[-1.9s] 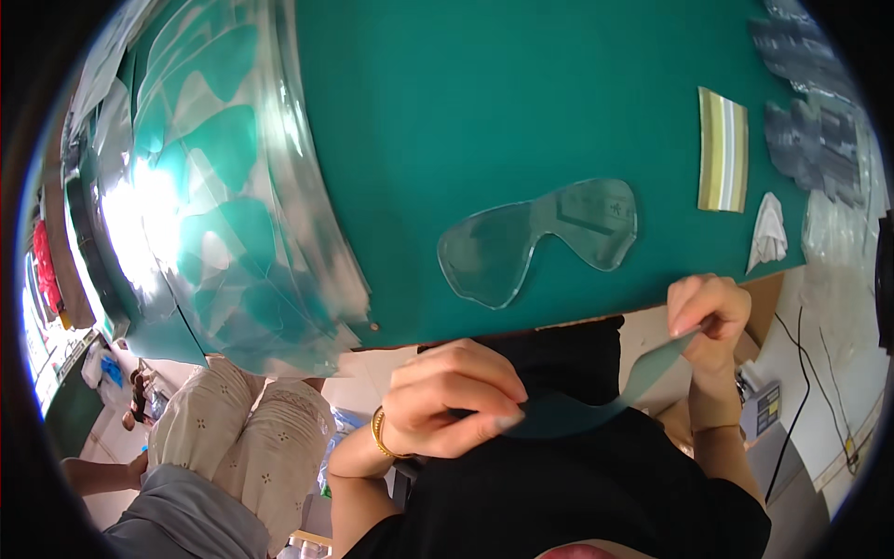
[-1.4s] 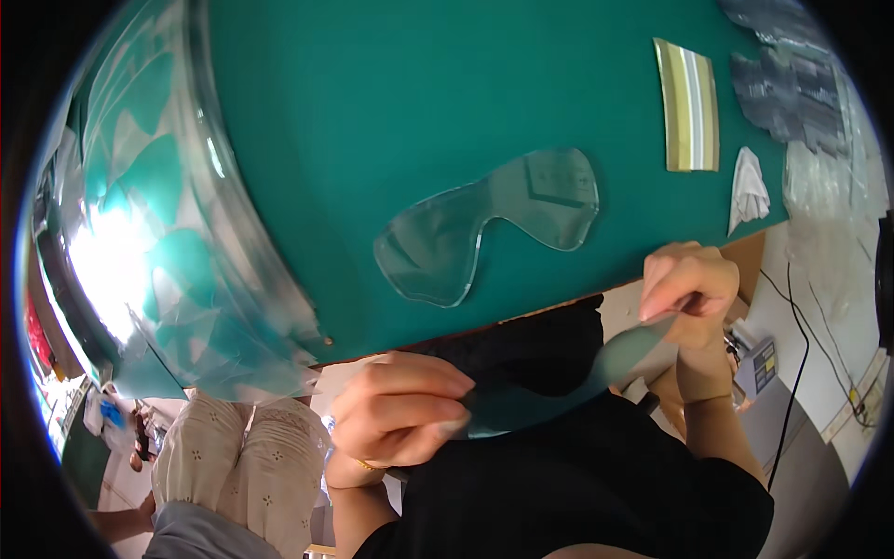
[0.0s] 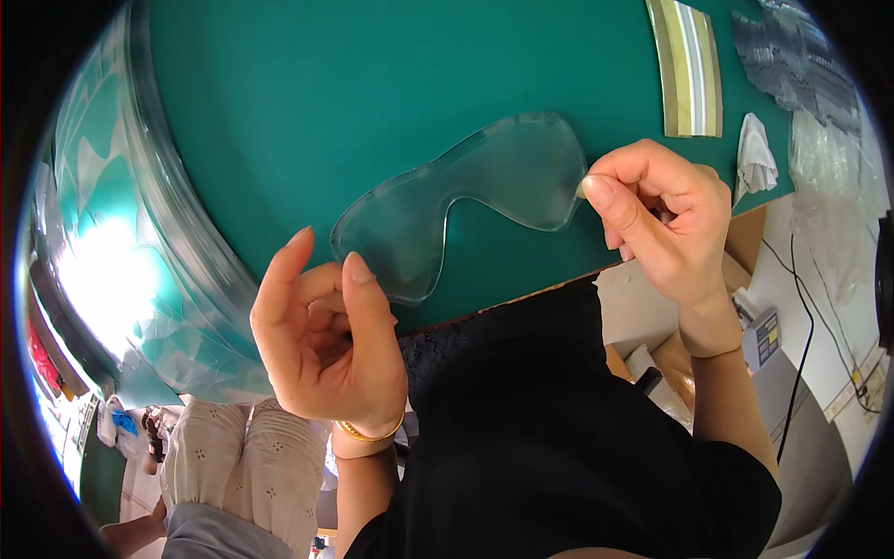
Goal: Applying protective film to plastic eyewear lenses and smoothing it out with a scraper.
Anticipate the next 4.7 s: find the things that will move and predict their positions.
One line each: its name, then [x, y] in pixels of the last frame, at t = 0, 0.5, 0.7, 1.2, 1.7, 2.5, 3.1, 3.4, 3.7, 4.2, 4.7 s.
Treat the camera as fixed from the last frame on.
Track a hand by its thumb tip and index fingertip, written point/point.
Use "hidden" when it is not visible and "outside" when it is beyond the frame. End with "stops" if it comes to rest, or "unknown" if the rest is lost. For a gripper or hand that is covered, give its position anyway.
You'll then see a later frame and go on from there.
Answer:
goggle-shaped protective film: [450, 179] [448, 178] [448, 180] [439, 178] [432, 169] [426, 160] [435, 182] [414, 172] [395, 203] [394, 210] [413, 192]
striped yellow-green scraper: [687, 68] [687, 68] [687, 68] [687, 68] [691, 88] [628, 144] [587, 134] [550, 124] [493, 108] [479, 122] [483, 117]
right hand: [589, 184]/[594, 197] [588, 182]/[593, 195] [588, 184]/[594, 196] [587, 180]/[590, 184] [689, 79]/[732, 56] [651, 165]/[681, 105] [576, 178]/[636, 147] [536, 172]/[593, 139] [508, 146]/[556, 107] [449, 176]/[498, 129] [503, 126]/[543, 65]

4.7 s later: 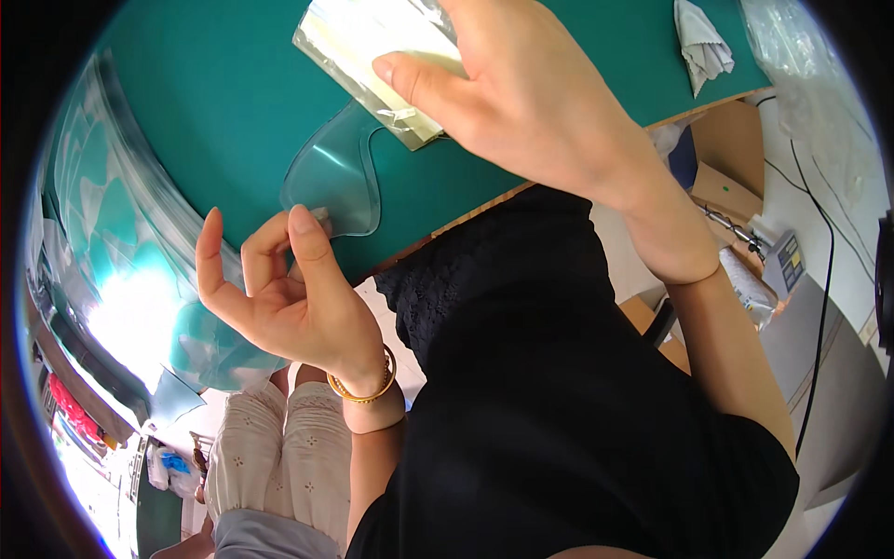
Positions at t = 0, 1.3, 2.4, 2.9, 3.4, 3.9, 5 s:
clear goggle lens: [355, 137] [355, 137] [355, 137] [355, 137] [355, 137] [387, 80] hidden
goggle-shaped protective film: [351, 140] [341, 163] [369, 93] [369, 93] [369, 93] [398, 77] hidden
striped yellow-green scraper: [384, 59] [329, 95] outside [333, 137] [420, 38] outside [650, 18]
left hand: [300, 211]/[217, 216] [343, 227]/[262, 191] [294, 244]/[281, 223] [324, 233]/[314, 226] [317, 240]/[310, 230] [360, 110]/[343, 72] unknown
right hand: [397, 58]/[426, 3] [345, 99]/[362, 28] outside [356, 172]/[361, 106] [437, 47]/outside [686, 1]/outside [548, 42]/outside

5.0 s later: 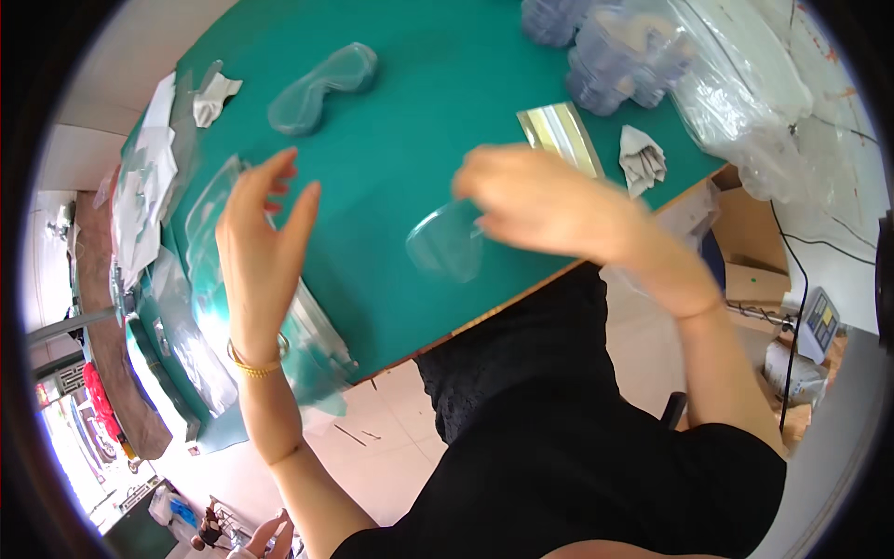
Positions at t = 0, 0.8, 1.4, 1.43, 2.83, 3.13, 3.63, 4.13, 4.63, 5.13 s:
clear goggle lens: [454, 235] [419, 295] [424, 306] [421, 306] [428, 288] stops
small white wiping cloth: [641, 159] [486, 217] [447, 308] [451, 316] [411, 322] [411, 308] [420, 284] [446, 274] [473, 264] [547, 219]
left hand: [313, 190]/[294, 152] [450, 305]/[397, 269] [459, 305]/[412, 271] [456, 306]/[410, 272] [439, 331]/[396, 298] [439, 326]/[389, 288] [441, 326]/[390, 284] [438, 327]/[393, 286] [435, 334]/[392, 292] [419, 332]/[382, 295]
right hand: [499, 210]/[482, 187] [511, 200]/[492, 188] [453, 286]/[436, 291] [460, 295]/[442, 300] [431, 320]/[423, 316] [431, 319]/[427, 315] [435, 295]/[429, 290] [430, 317]/[425, 312] [474, 274]/[483, 267] [564, 220]/[569, 213]

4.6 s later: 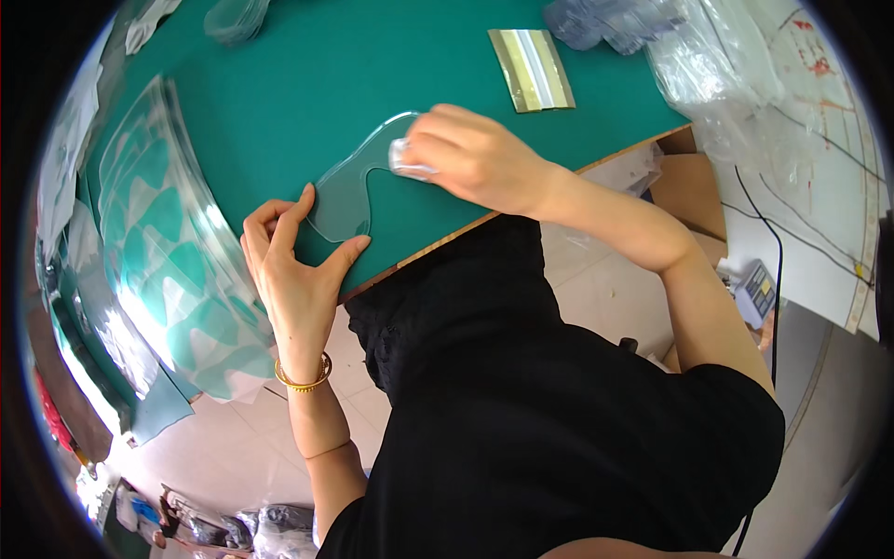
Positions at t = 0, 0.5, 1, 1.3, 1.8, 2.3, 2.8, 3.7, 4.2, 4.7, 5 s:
goggle-shaped protective film: hidden hidden hidden hidden [116, 279] [135, 22] [143, 192] [469, 259] [368, 162] stops
small white wiping cloth: [408, 158] [495, 115] [634, 96] stops
clear film backing sheet: [189, 279] [189, 279] [189, 279] [199, 287] [193, 286] [223, 262] [167, 271] stops
left hand: [360, 244]/[310, 193] [342, 243]/[299, 197] [227, 282]/[197, 265] [135, 298]/[127, 289] [106, 270]/[105, 254] [132, 246]/[118, 243] [137, 236]/[167, 204] [410, 292]/[389, 283] [322, 232]/[292, 207] [316, 229]/[275, 207] [312, 229]/[273, 210]
right hand: [409, 169]/[421, 157] [515, 116]/[522, 109] [531, 52]/[519, 35] [230, 264]/[195, 265] [98, 273]/[93, 259] unknown

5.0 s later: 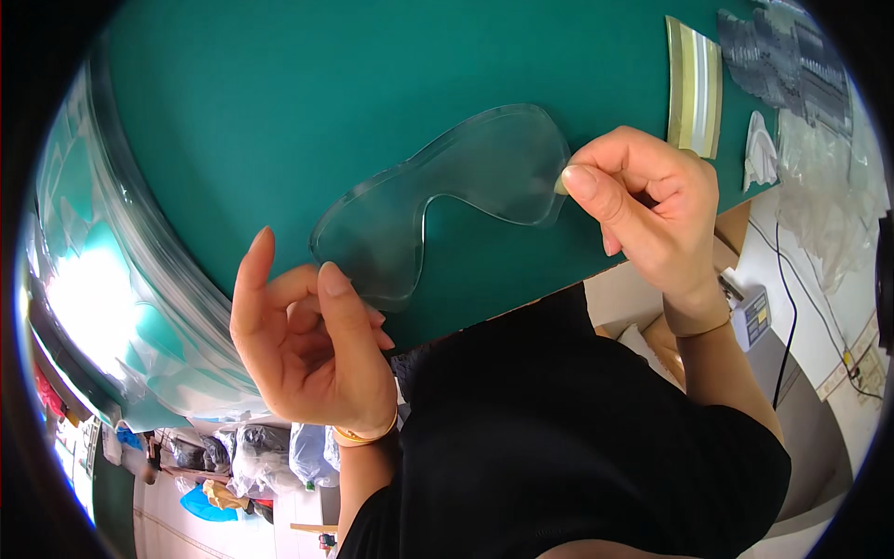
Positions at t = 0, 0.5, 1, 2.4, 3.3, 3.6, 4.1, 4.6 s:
goggle-shaped protective film: [425, 177] [423, 180] [422, 180] [410, 160] [418, 156] [430, 192] [372, 217] [405, 168]
striped yellow-green scraper: [694, 88] [694, 88] [694, 88] [689, 85] [610, 141] [561, 118] [423, 115] [554, 111]
left hand: [326, 270]/[257, 235] [324, 268]/[253, 236] [323, 266]/[248, 237] [320, 247]/[257, 212] [339, 247]/[275, 208] [352, 304]/[177, 275] [325, 259]/[199, 242] [319, 256]/[211, 228]
right hand: [568, 177]/[573, 192] [570, 181]/[573, 192] [567, 180]/[571, 193] [675, 97]/[723, 58] [612, 168]/[670, 121] [561, 163]/[621, 133] [455, 164]/[494, 85] [574, 128]/[608, 69]

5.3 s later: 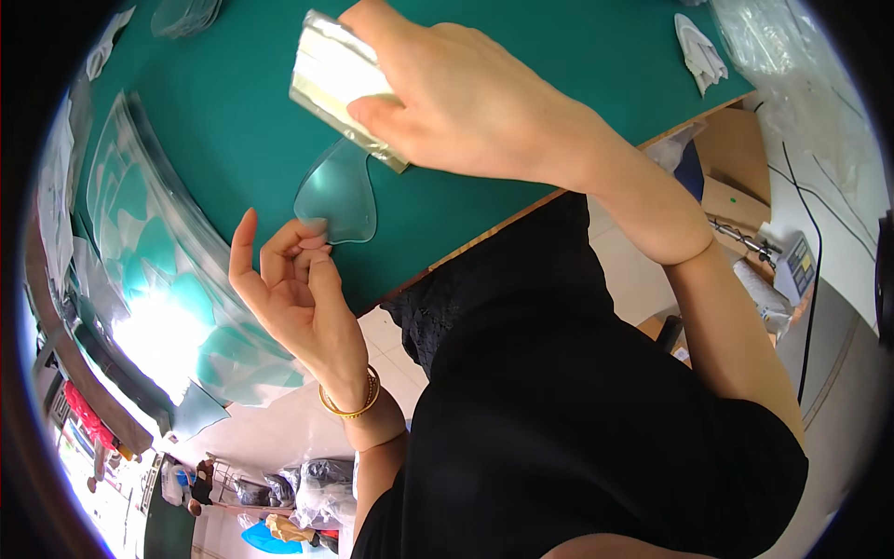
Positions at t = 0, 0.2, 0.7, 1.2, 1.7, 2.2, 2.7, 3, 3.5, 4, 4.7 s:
clear goggle lens: [342, 179] [342, 179] [342, 179] [342, 179] [342, 179] [342, 179] [342, 179] [342, 179] [342, 179] [342, 179] [362, 128]
goggle-shaped protective film: [338, 182] [335, 199] [336, 183] [325, 211] [324, 232] [323, 241] [325, 261] [328, 205] [388, 102] [388, 102] [360, 134]
striped yellow-green scraper: [349, 89] [321, 120] [338, 92] [320, 123] [307, 151] [302, 165] [291, 202] [326, 125] [305, 200] [420, 61] outside
left hand: [318, 247]/[252, 216] [327, 234]/[259, 210] [327, 223]/[259, 209] [338, 259]/[268, 230] [330, 253]/[267, 232] [341, 282]/[257, 258] [350, 284]/[254, 258] [346, 262]/[257, 233] [341, 255]/[286, 232] [319, 269]/[308, 256] [357, 181]/[311, 140]
right hand: [383, 108]/[389, 67] [352, 140]/[338, 79] [366, 115]/[374, 69] [354, 141]/[355, 94] [332, 164]/[316, 106] [330, 178]/[312, 124] [323, 220]/[297, 161] [334, 121]/[341, 59] [332, 217]/[300, 156] [423, 47]/outside outside

